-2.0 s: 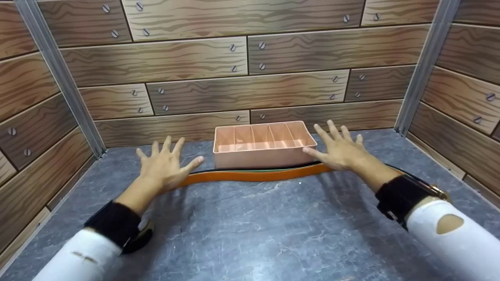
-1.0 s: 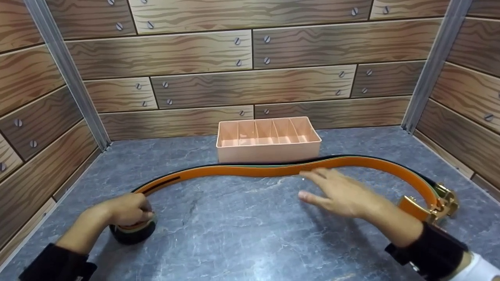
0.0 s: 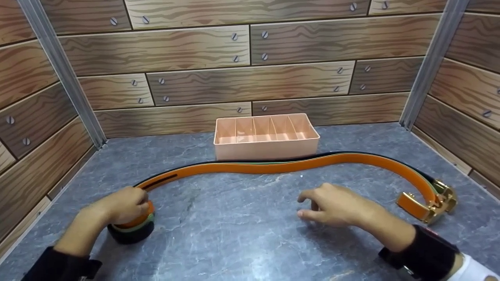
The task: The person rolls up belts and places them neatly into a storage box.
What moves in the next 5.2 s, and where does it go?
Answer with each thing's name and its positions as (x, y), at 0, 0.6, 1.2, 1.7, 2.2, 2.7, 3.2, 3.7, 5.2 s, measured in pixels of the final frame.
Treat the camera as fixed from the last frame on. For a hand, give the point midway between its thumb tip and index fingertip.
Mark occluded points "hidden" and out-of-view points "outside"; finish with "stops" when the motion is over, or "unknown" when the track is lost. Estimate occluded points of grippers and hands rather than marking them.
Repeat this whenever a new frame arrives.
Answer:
orange belt with gold buckle: (273, 168) (286, 164) (343, 158) (302, 165) (333, 158) (341, 158) (302, 163) (298, 166) (326, 158)
left hand: (158, 210) (205, 173) (276, 172) (290, 174) (276, 180) (280, 176) (279, 176) (284, 179) (284, 186)
right hand: (303, 211) (282, 200) (275, 173) (272, 175) (267, 177) (274, 174) (281, 172) (270, 179) (277, 182)

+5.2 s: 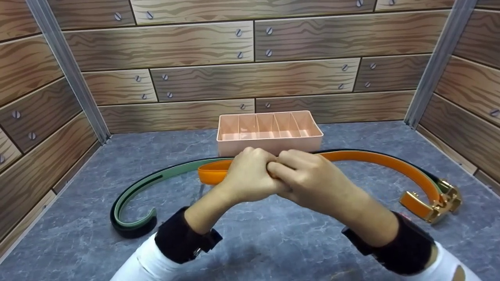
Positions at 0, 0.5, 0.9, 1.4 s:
orange belt with gold buckle: (330, 156) (337, 155) (337, 156) (343, 156)
left hand: (287, 184) (284, 173) (285, 172) (288, 172)
right hand: (279, 179) (281, 170) stops

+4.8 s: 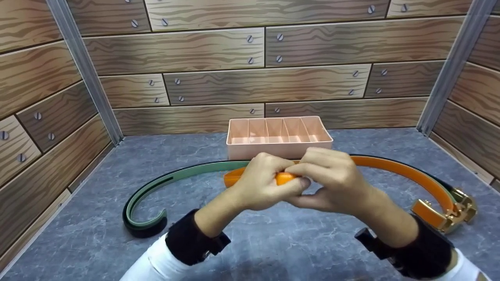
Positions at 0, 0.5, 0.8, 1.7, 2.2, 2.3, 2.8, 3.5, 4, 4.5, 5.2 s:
orange belt with gold buckle: (358, 161) (349, 160) (288, 176) (287, 178) (289, 175) (288, 175) (291, 184) (290, 185) (290, 182) (290, 181) (292, 187)

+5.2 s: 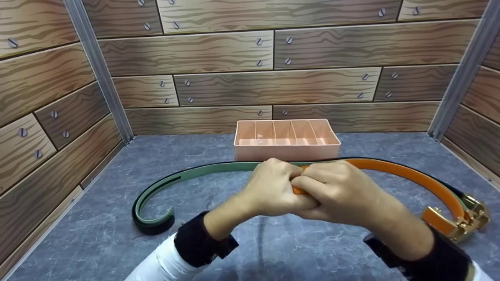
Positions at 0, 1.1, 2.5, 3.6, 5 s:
left hand: (308, 197) (309, 195) (318, 197) (312, 196) (321, 195)

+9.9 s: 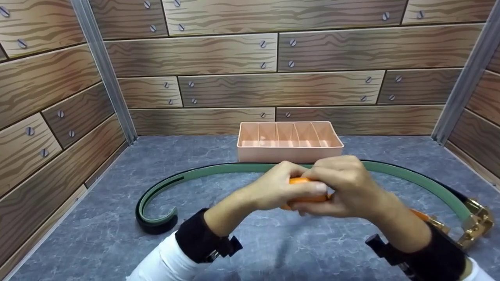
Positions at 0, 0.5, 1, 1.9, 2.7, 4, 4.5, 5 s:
orange belt with gold buckle: (306, 187) (306, 188) (310, 196) (306, 186) (307, 185) (310, 217) stops

